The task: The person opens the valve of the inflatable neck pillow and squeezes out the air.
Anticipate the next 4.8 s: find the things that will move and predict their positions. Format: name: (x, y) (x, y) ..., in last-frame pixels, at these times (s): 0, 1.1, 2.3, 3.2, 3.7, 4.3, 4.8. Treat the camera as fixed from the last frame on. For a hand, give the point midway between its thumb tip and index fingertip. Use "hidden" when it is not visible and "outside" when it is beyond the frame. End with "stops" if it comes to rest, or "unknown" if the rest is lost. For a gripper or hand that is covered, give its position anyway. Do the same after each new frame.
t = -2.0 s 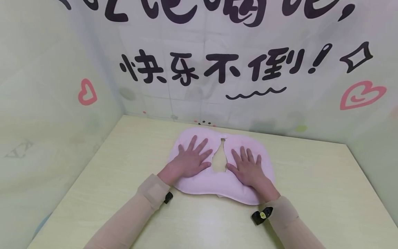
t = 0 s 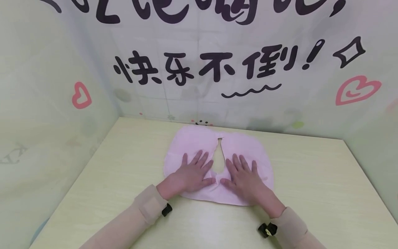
left hand: (208, 167) (205, 141) (204, 159) (205, 163) (206, 156) (203, 138) (203, 139)
right hand: (220, 167) (225, 146) (218, 161) unknown

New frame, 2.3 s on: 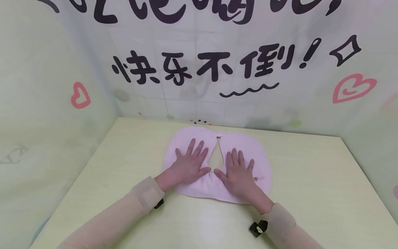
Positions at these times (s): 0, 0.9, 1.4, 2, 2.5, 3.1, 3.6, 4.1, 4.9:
left hand: (203, 158) (204, 163) (204, 156) (202, 138) (201, 138) (194, 153) (192, 155) (186, 143) (161, 144)

